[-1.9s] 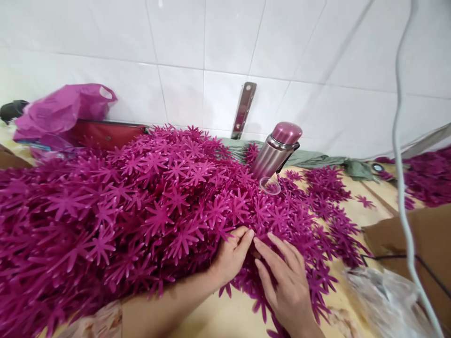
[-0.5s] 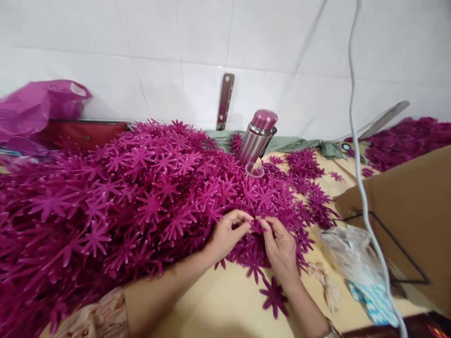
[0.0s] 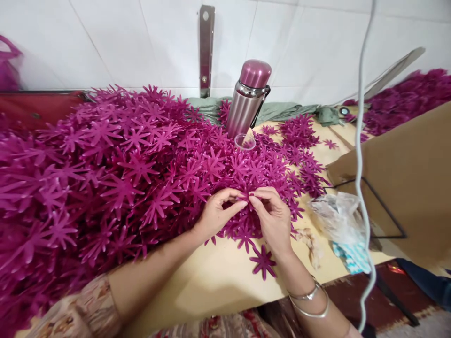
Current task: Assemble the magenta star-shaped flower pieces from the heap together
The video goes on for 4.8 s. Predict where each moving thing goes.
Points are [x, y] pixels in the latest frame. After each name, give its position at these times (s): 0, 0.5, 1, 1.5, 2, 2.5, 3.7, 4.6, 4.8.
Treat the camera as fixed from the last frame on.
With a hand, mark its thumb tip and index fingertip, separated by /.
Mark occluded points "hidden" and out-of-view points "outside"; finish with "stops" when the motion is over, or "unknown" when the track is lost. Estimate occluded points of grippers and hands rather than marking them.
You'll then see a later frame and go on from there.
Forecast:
magenta star-shaped flower piece: [248, 196] [248, 194] [248, 195] [245, 196] [246, 197] [247, 205] hidden hidden hidden
dark magenta star-shaped flower piece: [264, 262] [264, 262] [264, 262] [264, 262] [264, 262] [264, 262] [265, 262] [259, 255] [263, 235]
left hand: [246, 204]/[244, 196] [231, 188]/[235, 191] [236, 193]/[230, 181] [237, 197]/[230, 181] [241, 201]/[237, 187] [247, 210]/[248, 200] [250, 232]/[256, 215] [207, 229]/[206, 214] [213, 236]/[210, 220]
right hand: [252, 196]/[250, 196] [268, 189]/[268, 190] [263, 193]/[265, 195] [252, 201]/[255, 192] [251, 198]/[252, 197] [249, 201]/[250, 201] [261, 265]/[261, 251] [255, 258]/[257, 244] [261, 243]/[260, 232]

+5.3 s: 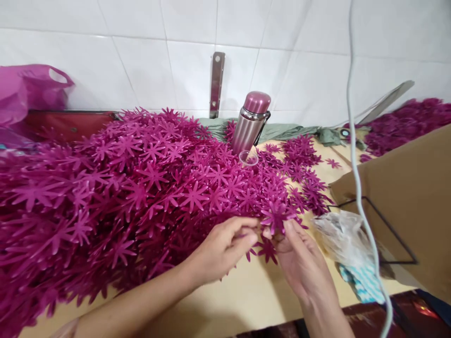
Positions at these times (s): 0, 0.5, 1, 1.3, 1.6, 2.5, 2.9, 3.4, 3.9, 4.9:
magenta star-shaped flower piece: hidden hidden hidden hidden hidden [234, 205] [235, 206] [235, 206] [243, 220] [261, 252]
left hand: [252, 234]/[259, 223] [248, 213]/[252, 207] [239, 207]/[239, 203] [229, 203]/[226, 200] [228, 203]/[226, 201] [234, 204]/[233, 202] [236, 204]/[235, 206] [236, 205]/[236, 209] [235, 209]/[235, 212] [260, 248]/[258, 252]
right hand: [282, 220]/[275, 221] [250, 222]/[250, 214] [261, 167]/[256, 161] [237, 161]/[237, 166] [237, 161]/[237, 165] [243, 201]/[236, 196] [236, 210]/[235, 200] [238, 207]/[238, 205] [261, 203]/[257, 202] [270, 250]/[266, 249]

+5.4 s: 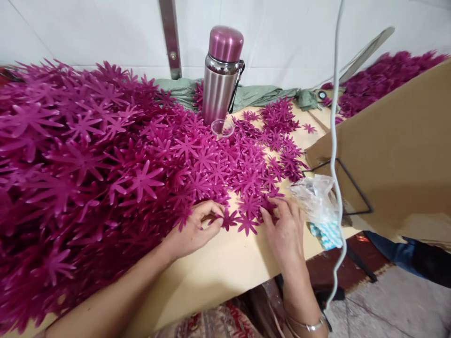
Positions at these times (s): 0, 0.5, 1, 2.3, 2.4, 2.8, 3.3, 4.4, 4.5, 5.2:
magenta star-shaped flower piece: [228, 220] [224, 215] [230, 234] [219, 208] [217, 206] stops
left hand: [220, 220]/[221, 222] [219, 213]/[215, 212] [228, 223]/[230, 221] [217, 211]/[223, 199] [215, 212]/[223, 192] [216, 207]/[223, 188] [218, 209]/[225, 190] [217, 207]/[224, 188] stops
right hand: [265, 206]/[268, 198] [264, 206]/[266, 189] [273, 202]/[277, 186] [227, 223]/[216, 214] [227, 223]/[213, 213] [231, 241]/[213, 225] [228, 237]/[215, 219] [218, 233]/[222, 208] [217, 233]/[224, 206] [218, 234]/[218, 209]

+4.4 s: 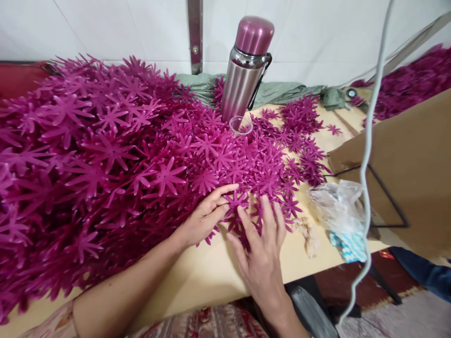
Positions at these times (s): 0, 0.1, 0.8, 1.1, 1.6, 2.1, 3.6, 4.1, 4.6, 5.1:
right hand: [231, 231]/[239, 206] [231, 231]/[241, 205] [231, 231]/[235, 207] [233, 229]/[240, 204] [228, 237]/[231, 210] [229, 237]/[236, 210] [233, 233]/[229, 211] [250, 210]/[255, 186] [239, 203]/[251, 183] [245, 203]/[243, 199]

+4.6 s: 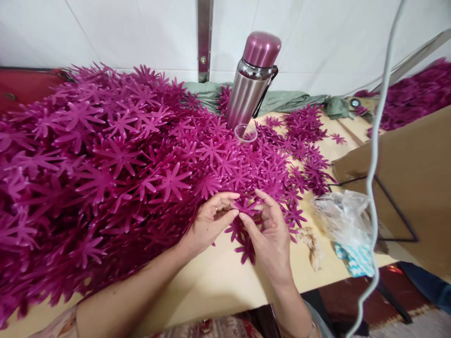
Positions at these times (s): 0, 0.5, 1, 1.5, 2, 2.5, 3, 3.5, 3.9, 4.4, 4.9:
left hand: [238, 212]/[238, 196] [242, 218]/[240, 198] [242, 216]/[240, 200] [240, 211]/[237, 206] [238, 209]/[236, 210] [239, 211]/[233, 214] [238, 209]/[234, 208] [239, 213]/[234, 207] [238, 212]/[238, 212] [236, 213]/[236, 214] [234, 210]/[242, 210]
right hand: [243, 212]/[256, 191] [249, 212]/[248, 208] [253, 211]/[248, 211] [248, 213]/[244, 210] [244, 214]/[244, 211] [243, 215]/[242, 214] [258, 210]/[250, 209] [245, 214]/[246, 210] [259, 208]/[254, 209] [246, 216]/[244, 204] [254, 212]/[251, 211]

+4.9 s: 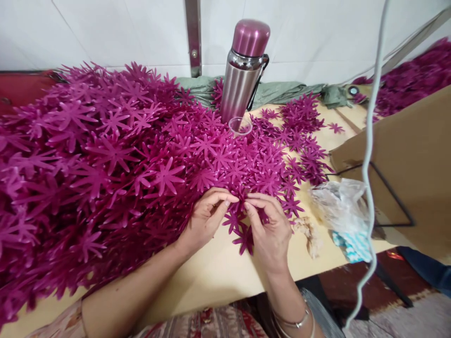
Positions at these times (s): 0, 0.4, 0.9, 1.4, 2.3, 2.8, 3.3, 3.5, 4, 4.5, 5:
magenta star-shaped flower piece: [242, 200] [241, 201] [237, 202] [238, 204] [241, 203] [268, 192] [267, 197] [265, 199] [273, 204] [240, 203] [259, 202]
left hand: [229, 202]/[237, 202] [237, 208]/[237, 203] [234, 204]/[232, 207] [235, 207]/[236, 204] [233, 205]/[235, 206] [223, 191]/[224, 193] [223, 196]/[230, 200] [225, 198]/[233, 198] [228, 196]/[229, 201] [232, 201]/[236, 201] [225, 194]/[233, 193]
right hand: [249, 203]/[246, 202] [244, 206]/[244, 209] [241, 206]/[241, 203] [242, 207]/[240, 208] [250, 204]/[247, 204] [292, 193]/[277, 191] [266, 198]/[267, 203] [262, 200]/[262, 209] [279, 201]/[270, 201] [241, 209]/[242, 198] [259, 200]/[259, 201]

